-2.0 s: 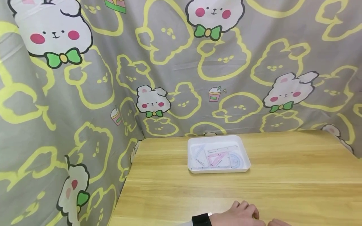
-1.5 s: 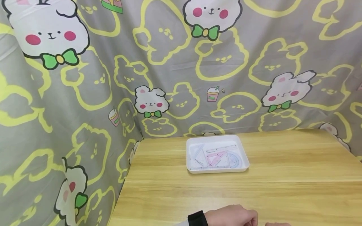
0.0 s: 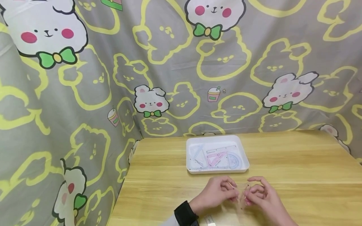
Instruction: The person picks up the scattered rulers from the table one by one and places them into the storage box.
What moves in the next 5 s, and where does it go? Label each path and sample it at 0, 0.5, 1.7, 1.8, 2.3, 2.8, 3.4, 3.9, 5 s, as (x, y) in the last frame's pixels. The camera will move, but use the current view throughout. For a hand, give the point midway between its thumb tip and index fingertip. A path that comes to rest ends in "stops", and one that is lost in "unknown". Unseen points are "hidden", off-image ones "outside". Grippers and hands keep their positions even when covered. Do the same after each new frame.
pink transparent triangle ruler: (242, 197) (234, 178) (218, 152) (218, 152) (216, 147) (214, 147) (210, 146) (207, 146) (207, 148)
left hand: (242, 192) (237, 176) (218, 154) (217, 153) (214, 149) (211, 146) (207, 147) (204, 148) (206, 155)
right hand: (250, 188) (246, 170) (227, 154) (227, 153) (225, 150) (224, 147) (219, 146) (215, 145) (219, 154)

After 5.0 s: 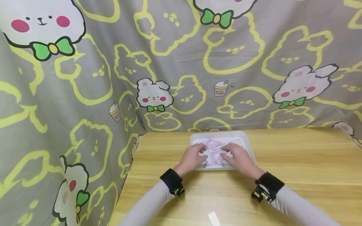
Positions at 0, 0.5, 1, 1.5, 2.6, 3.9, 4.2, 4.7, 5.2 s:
clear straight ruler: (214, 219) (214, 219) (214, 219) (217, 220) (226, 193) (222, 165) (223, 161) (223, 152) (222, 144)
left hand: (211, 153) (224, 200) outside outside (221, 193) (220, 167) (221, 162) (220, 154) (217, 147)
right hand: (226, 152) (230, 190) (239, 220) (240, 225) (237, 198) (233, 166) (234, 161) (233, 152) (234, 145)

